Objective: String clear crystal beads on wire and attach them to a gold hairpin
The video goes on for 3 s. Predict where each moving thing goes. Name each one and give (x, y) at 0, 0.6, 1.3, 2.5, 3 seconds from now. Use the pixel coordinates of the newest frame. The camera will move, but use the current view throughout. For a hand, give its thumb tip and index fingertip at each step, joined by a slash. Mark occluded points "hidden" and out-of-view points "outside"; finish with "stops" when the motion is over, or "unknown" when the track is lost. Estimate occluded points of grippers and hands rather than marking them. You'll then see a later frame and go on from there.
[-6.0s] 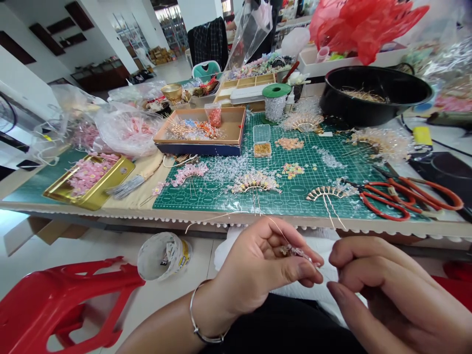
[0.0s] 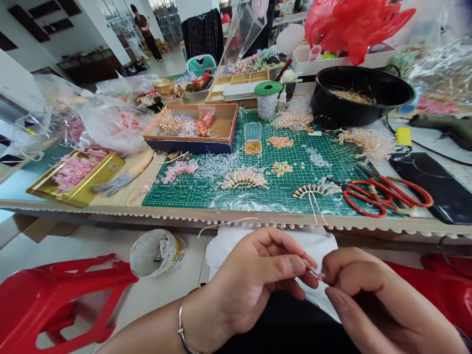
beaded wire sprig: (313, 270) (317, 261) (312, 254) (296, 254) (298, 256)
left hand: (316, 265)/(300, 257) (322, 261)/(304, 252) (319, 248)/(299, 247) (300, 247)/(284, 245) (306, 244)/(287, 243)
right hand: (329, 287)/(341, 307) (325, 270)/(331, 284) (316, 259)/(321, 274) (297, 262)/(302, 276) (298, 260)/(301, 255)

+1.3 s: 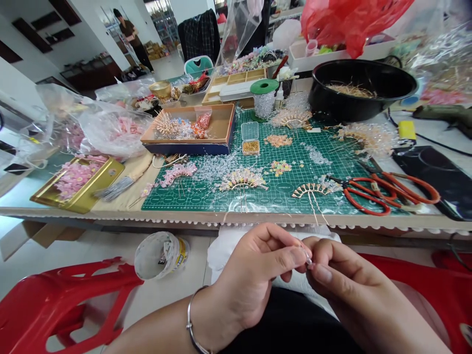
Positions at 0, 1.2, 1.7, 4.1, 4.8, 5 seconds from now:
beaded wire sprig: (308, 259) (293, 258) (294, 260) (281, 253) (320, 282) (317, 289)
left hand: (315, 252)/(295, 251) (295, 252)/(280, 249) (301, 248)/(283, 247) (282, 248)/(270, 245) (283, 243)/(285, 262) (309, 284)/(297, 298)
right hand: (312, 264)/(319, 279) (294, 266)/(300, 280) (295, 264)/(299, 259) (300, 270)/(297, 246) (311, 269)/(306, 265) (307, 282)/(301, 280)

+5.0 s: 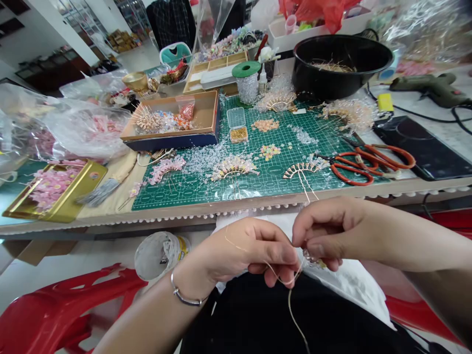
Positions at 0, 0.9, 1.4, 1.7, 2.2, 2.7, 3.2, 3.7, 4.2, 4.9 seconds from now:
beaded wire sprig: (311, 257) (311, 238) (304, 211) (312, 224) (295, 224) (299, 238) (297, 240) (298, 250) (301, 250) (299, 244)
left hand: (303, 252)/(293, 268) (326, 240)/(301, 244) (297, 214)/(301, 223) (298, 235)/(304, 230) (287, 215)/(287, 234) (296, 230)/(292, 253) (295, 242)/(296, 251) (296, 225)/(295, 262) (304, 261)/(295, 260) (297, 243)/(298, 256)
right hand: (301, 252)/(296, 252) (297, 226)/(293, 215) (292, 226)/(287, 234) (293, 225)/(299, 237) (289, 227)/(295, 235) (297, 237)/(300, 244) (298, 240)/(302, 251) (298, 248)/(304, 257) (304, 251)/(308, 259) (300, 231)/(307, 242)

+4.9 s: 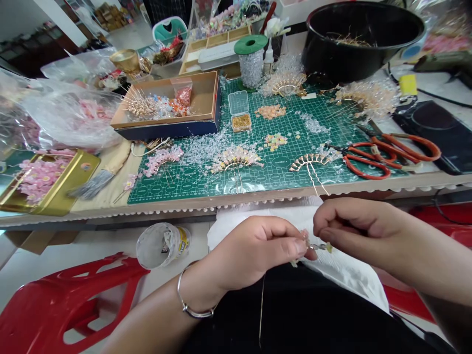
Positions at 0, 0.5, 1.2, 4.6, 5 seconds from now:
beaded wire sprig: (313, 247) (312, 236) (309, 229) (311, 244) (304, 226)
left hand: (313, 247)/(313, 262) (313, 245)/(310, 247) (311, 247)/(309, 251) (336, 259)/(309, 251) (312, 223)/(299, 233)
right hand: (313, 231)/(319, 242) (313, 228)/(316, 242) (310, 232)/(307, 241) (335, 258)/(334, 263) (333, 256)/(313, 249)

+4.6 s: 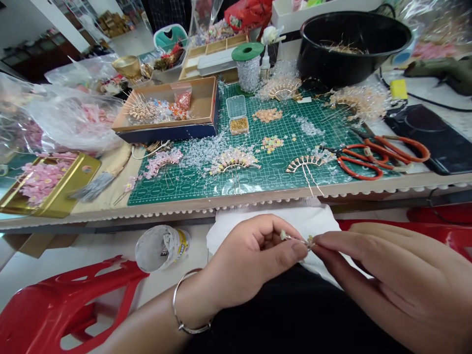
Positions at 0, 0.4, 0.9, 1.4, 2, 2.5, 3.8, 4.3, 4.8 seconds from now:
beaded wire sprig: (302, 241) (295, 223) (296, 241) (288, 223) (303, 250) (308, 245) (302, 252) (301, 254) (303, 241)
left hand: (323, 253)/(301, 247) (302, 220)/(291, 230) (314, 246)/(295, 251) (298, 222)/(287, 230) (293, 280)/(296, 294) (293, 248)/(301, 249) (303, 245)/(287, 243) (295, 245)/(291, 249) (311, 236)/(290, 243)
right hand: (326, 254)/(324, 259) (323, 252)/(303, 245) (301, 213)/(302, 223) unknown

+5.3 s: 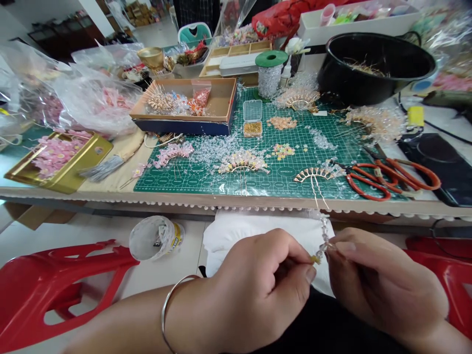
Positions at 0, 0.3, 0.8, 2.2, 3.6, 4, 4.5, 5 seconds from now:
beaded wire sprig: (323, 246) (326, 247) (327, 256) (311, 273) (305, 236) (293, 218) (266, 223) (151, 177)
left hand: (315, 274)/(307, 279) (322, 285)/(322, 288) (317, 270)/(308, 279) (302, 251)/(297, 255) (307, 241)/(300, 241) (303, 220)/(298, 226) (269, 221)/(264, 229) (155, 182)/(160, 186)

